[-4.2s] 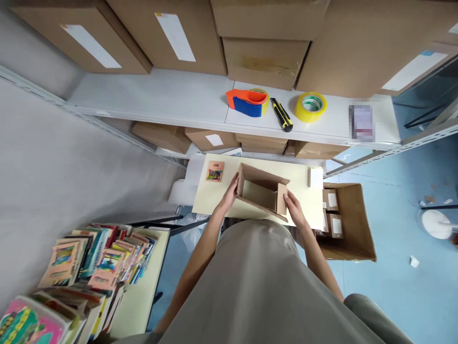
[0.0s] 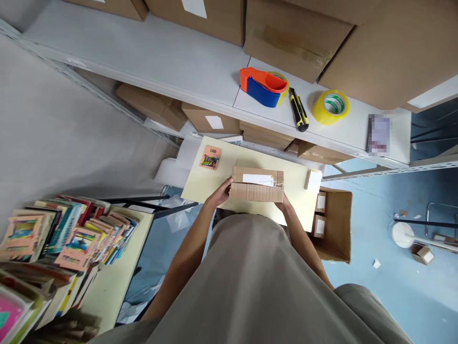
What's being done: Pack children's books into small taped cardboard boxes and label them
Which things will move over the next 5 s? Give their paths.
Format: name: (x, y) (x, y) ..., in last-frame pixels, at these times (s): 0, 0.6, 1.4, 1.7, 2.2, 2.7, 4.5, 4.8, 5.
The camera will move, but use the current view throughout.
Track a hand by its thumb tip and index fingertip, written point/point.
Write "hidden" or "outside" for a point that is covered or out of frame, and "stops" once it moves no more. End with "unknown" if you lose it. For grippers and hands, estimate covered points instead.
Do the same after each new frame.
small cardboard box: (258, 185) (259, 185) (260, 199) (260, 199) (260, 199) (260, 199) (248, 182) stops
orange and blue tape dispenser: (263, 87) (263, 87) (260, 87) (258, 88) (258, 174) (248, 189) (253, 178) stops
left hand: (234, 177)/(238, 180) (239, 175)/(239, 177) (257, 121)/(259, 120) (251, 140)/(255, 139) (253, 192)/(250, 191) (227, 171)/(234, 174) (243, 178)/(244, 182) (244, 180)/(243, 180) (247, 183)/(245, 175)
right hand: (276, 182)/(267, 182) (282, 179)/(273, 182) (265, 100)/(270, 82) (257, 98)/(264, 87) (253, 187)/(258, 184) (241, 199)/(252, 197) (239, 178)/(255, 178) (241, 179)/(258, 179) (242, 179)/(258, 180)

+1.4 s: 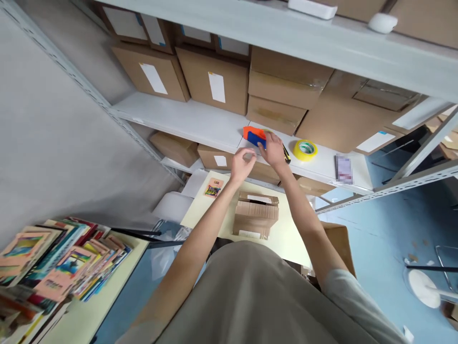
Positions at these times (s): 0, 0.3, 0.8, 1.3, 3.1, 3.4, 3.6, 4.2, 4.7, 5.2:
small cardboard box: (256, 215) (256, 215) (256, 215) (256, 215) (247, 209) (249, 211) (248, 209) (252, 207) (256, 212) (262, 211)
orange and blue tape dispenser: (256, 137) (255, 137) (255, 198) (248, 212) (255, 203) (257, 204) (258, 204) (254, 209) (264, 208) (293, 192)
left hand: (253, 155)/(255, 154) (249, 168)/(252, 167) (250, 208)/(247, 209) (230, 189)/(235, 194) (242, 205)/(242, 209) (243, 207)/(241, 208) (245, 208)/(244, 202) (253, 209)/(252, 200) (251, 215)/(252, 204) (251, 216)/(250, 205)
right hand: (259, 143)/(262, 134) (254, 142)/(259, 137) (250, 203)/(254, 204) (239, 213)/(249, 214) (238, 199)/(252, 200) (241, 200)/(254, 201) (241, 200)/(255, 201) (235, 208)/(250, 207) (247, 208)/(262, 206) (276, 189)/(295, 192)

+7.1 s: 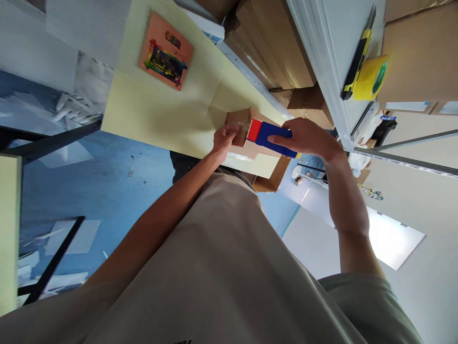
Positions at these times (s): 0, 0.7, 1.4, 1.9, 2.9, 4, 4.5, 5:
small cardboard box: (242, 131) (241, 133) (249, 135) (257, 145) (259, 150) (250, 147) (253, 148) (248, 149)
orange and blue tape dispenser: (272, 138) (273, 141) (271, 147) (270, 147) hidden (268, 169) (265, 166) (265, 162)
left hand: (242, 124)/(235, 131) (259, 148)/(248, 126) (250, 142)/(251, 128) (253, 143)/(256, 133) (245, 145)/(251, 131) (242, 143)/(236, 125) (248, 143)/(237, 126) (239, 147)/(230, 132)

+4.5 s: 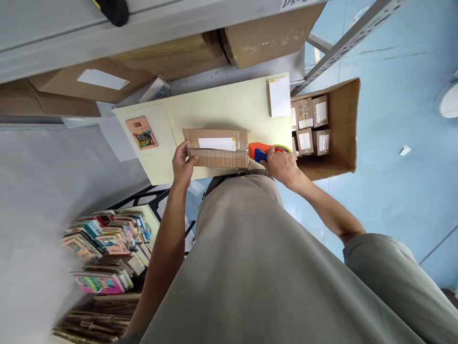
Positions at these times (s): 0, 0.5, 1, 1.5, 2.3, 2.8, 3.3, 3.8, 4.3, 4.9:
small cardboard box: (218, 149) (214, 154) (210, 157) (210, 157) (213, 154) (203, 148) (209, 139) (188, 136) (195, 131) (189, 128)
orange and blue tape dispenser: (266, 153) (270, 147) (73, 78) outside outside stops
left hand: (201, 152)/(189, 141) (195, 161)/(185, 151) (100, 128)/(67, 87) (119, 97)/(73, 55) (195, 151)/(194, 149) (181, 152)/(185, 148) (192, 164)/(196, 156) (146, 133)/(167, 131) (188, 152)/(170, 129) (193, 154)/(184, 134)
right hand: (263, 161)/(271, 157) (263, 154)/(272, 152) (134, 115)/(128, 77) (0, 5)/outside (237, 147)/(243, 139) (230, 143)/(239, 141) (243, 155)/(242, 153) (229, 124)/(233, 121) (224, 136)/(233, 129) (215, 147)/(211, 129)

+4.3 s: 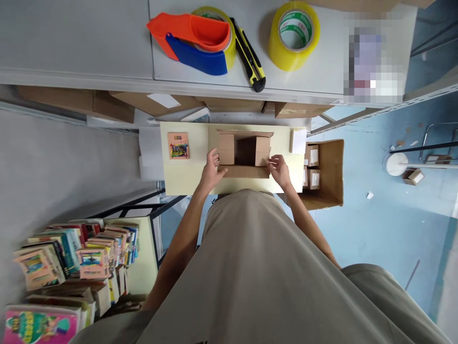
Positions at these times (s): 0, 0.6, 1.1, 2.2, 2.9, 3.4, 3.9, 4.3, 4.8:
small peach children's book: (178, 145) (178, 145) (178, 145) (178, 145) (178, 145) (183, 145) (182, 151) (211, 162) (247, 154)
white foam wrapping sheet: (150, 150) (150, 150) (150, 150) (172, 145) (187, 141) (185, 145) (183, 151) (212, 162) (247, 154)
left hand: (228, 168)/(218, 148) (234, 170)/(232, 153) (234, 166)/(220, 150) (149, 144)/(145, 145) unknown
right hand: (266, 160)/(268, 156) (252, 167)/(252, 153) (268, 162)/(275, 153) (204, 153)/(210, 152) (194, 151)/(194, 152) (187, 156)/(185, 157) (186, 167)/(187, 163) (226, 167)/(219, 163) (258, 152)/(253, 153)

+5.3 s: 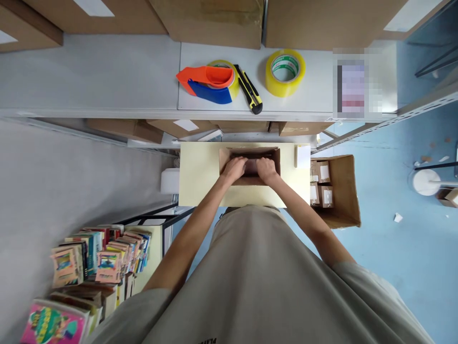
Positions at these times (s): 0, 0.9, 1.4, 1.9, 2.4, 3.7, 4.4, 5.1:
small cardboard box: (250, 165) (254, 162) (254, 160) (253, 163) (244, 172) (221, 172) stops
orange and blue tape dispenser: (208, 83) (208, 83) (208, 83) (208, 83) (208, 83) (228, 169) (223, 187) (233, 190)
left hand: (243, 169)/(249, 164) (242, 176)/(241, 164) (239, 166)/(232, 144) (235, 167)/(237, 159) (226, 177)/(227, 169) (222, 187)/(223, 186) (211, 173)/(216, 174) (206, 173)/(210, 178)

